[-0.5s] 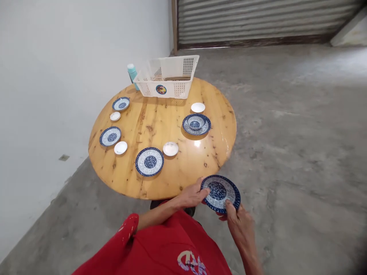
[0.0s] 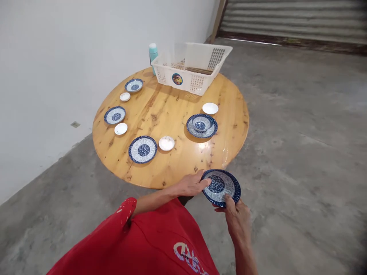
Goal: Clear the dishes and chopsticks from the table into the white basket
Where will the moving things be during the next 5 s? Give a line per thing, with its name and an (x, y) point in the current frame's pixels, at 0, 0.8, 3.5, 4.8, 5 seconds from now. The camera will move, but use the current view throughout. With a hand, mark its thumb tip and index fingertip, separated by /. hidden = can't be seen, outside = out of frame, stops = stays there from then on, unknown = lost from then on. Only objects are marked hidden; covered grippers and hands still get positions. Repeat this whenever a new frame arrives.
stack of blue patterned bowls: (221, 187) (215, 119) (252, 126) (253, 54) (244, 37)
left hand: (211, 180)/(210, 175) (205, 116)/(204, 120) (250, 120)/(239, 119) (258, 46)/(240, 57) (245, 36)/(230, 47)

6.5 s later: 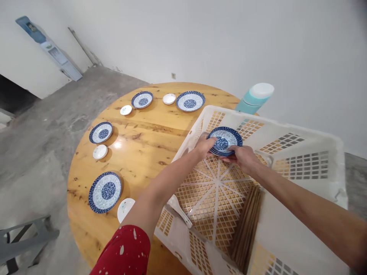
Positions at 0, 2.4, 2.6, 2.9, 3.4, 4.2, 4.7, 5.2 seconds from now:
left hand: (218, 139)/(215, 138) (88, 223)/(94, 217) (76, 242)/(84, 235) outside outside (24, 257)/(34, 251) (27, 207)/(37, 209) (50, 178)/(49, 183)
right hand: (226, 150)/(226, 146) outside/(141, 273) outside outside outside (16, 267)/(45, 253) (28, 191)/(41, 191) (41, 155)/(50, 157)

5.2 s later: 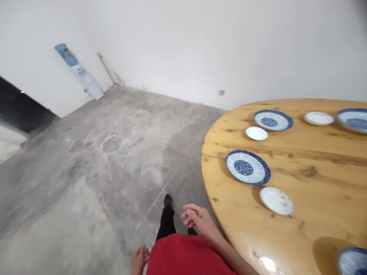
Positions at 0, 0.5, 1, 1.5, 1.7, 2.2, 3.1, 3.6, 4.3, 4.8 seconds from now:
blue patterned plate: (355, 121) (355, 121) (355, 121) (355, 121) (355, 121) (355, 121) (355, 121) outside (324, 106) (273, 117)
left hand: (147, 237)/(146, 247) (153, 145)/(152, 150) unknown
right hand: (186, 209)/(184, 209) (178, 155)/(178, 159) (189, 115)/(187, 119) (201, 101)/(199, 109) (203, 93)/(202, 99) (228, 89)/(225, 97) (261, 98)/(254, 107) (273, 94)/(262, 104) (289, 97)/(278, 107) (265, 109)/(257, 113)

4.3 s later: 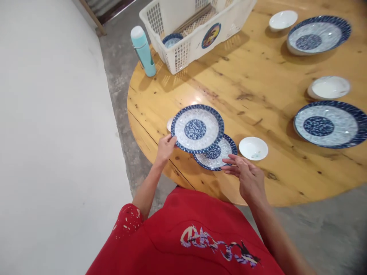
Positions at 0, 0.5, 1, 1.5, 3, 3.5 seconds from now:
blue patterned plate: (197, 128) (216, 154) (214, 151) (211, 149) (342, 124) (320, 123)
left hand: (177, 136)/(177, 141) (194, 155)/(192, 161) (193, 149)/(192, 155) (194, 144)/(191, 147) (314, 124)/(305, 131) (299, 123)/(285, 127)
right hand: (235, 156)/(228, 156) (232, 167)/(229, 171) (229, 162)/(233, 172) (228, 160)/(228, 165) outside (361, 129)/(355, 138)

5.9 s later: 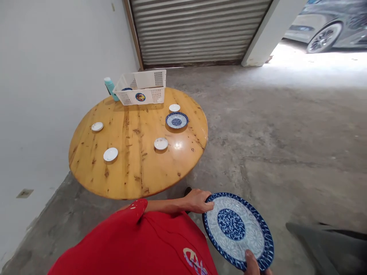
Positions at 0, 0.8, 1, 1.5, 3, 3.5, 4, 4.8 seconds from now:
blue patterned plate: (236, 229) (225, 148) (212, 133) (191, 117) (180, 124) (180, 124) (180, 125) (198, 123)
left hand: (213, 205)/(209, 206) (208, 146)/(206, 149) (196, 137)/(196, 140) (183, 123)/(184, 126) (175, 129)/(170, 132) (176, 128)/(169, 132) unknown

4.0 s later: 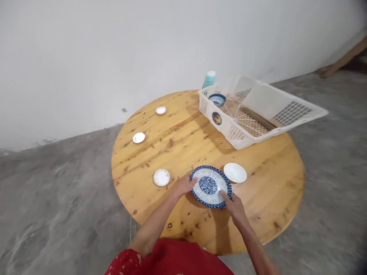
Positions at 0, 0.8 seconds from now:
blue patterned plate: (210, 186) (215, 222)
right hand: (221, 190)/(220, 193) (229, 229)/(225, 226)

